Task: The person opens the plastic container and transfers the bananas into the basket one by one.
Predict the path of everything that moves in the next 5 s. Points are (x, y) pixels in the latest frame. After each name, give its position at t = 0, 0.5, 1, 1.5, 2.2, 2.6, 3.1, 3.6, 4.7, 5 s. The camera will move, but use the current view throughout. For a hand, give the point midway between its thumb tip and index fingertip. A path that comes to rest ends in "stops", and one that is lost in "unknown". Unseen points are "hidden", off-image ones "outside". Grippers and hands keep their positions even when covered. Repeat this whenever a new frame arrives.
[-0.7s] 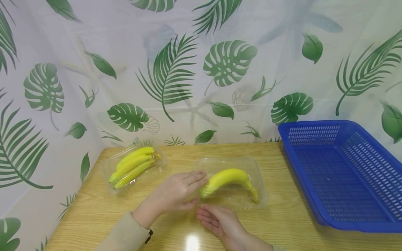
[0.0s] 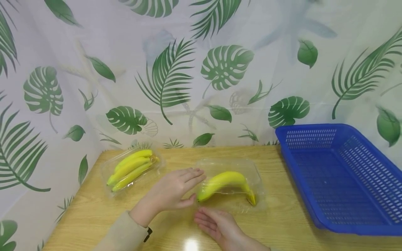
left hand: (207, 180) (207, 177) (207, 171) (207, 163) (208, 152) (206, 147) (205, 140) (205, 137) stops

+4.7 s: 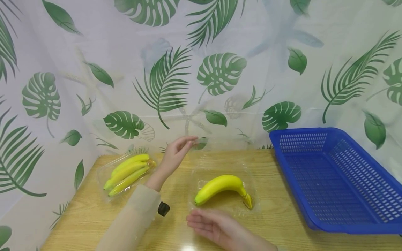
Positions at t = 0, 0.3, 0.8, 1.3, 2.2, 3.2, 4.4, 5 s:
right hand: (200, 204) (204, 198) (211, 189) (220, 179) (229, 168) (242, 162) (238, 170) (235, 173)

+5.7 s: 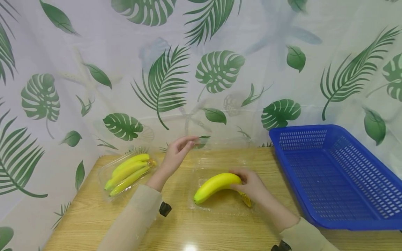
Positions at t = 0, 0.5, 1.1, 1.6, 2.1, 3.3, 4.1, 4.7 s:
bunch of yellow bananas: (224, 181) (224, 181) (224, 180) (224, 181) (225, 181) (226, 177) (228, 174) (231, 171)
right hand: (233, 174) (233, 174) (234, 175) (234, 175) (234, 175) (237, 170) (240, 167) (244, 164)

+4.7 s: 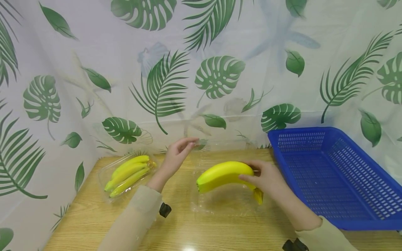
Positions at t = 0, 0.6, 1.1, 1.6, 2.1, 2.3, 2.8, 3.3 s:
bunch of yellow bananas: (231, 173) (237, 170) (246, 165) (256, 160) (269, 154) (276, 152) (292, 145) (306, 140)
right hand: (243, 165) (248, 162) (257, 157) (268, 153) (282, 148) (289, 145) (307, 139) (321, 136)

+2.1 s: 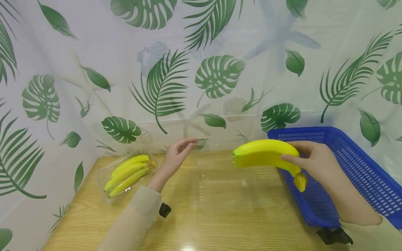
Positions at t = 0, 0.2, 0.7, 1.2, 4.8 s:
bunch of yellow bananas: (269, 153) (277, 151) (292, 143) (306, 139) (310, 160)
right hand: (282, 147) (289, 145) (306, 139) (321, 135) unknown

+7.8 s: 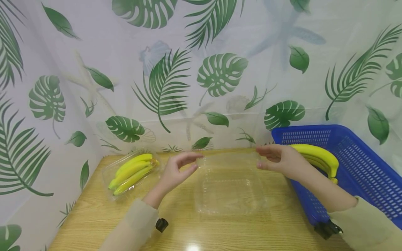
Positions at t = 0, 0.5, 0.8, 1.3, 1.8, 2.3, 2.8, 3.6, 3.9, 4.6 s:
clear plastic clamshell container: (230, 184) (229, 189) (229, 189) (227, 188) (225, 185) (223, 181) (220, 176) (218, 168) (217, 167) (215, 166)
left hand: (206, 158) (206, 171) (206, 178) (206, 184) (205, 185) (204, 182) (203, 175) (201, 164) (202, 161) (200, 157)
right hand: (257, 153) (256, 166) (257, 173) (256, 180) (253, 181) (251, 177) (248, 171) (243, 161) (243, 159) (240, 155)

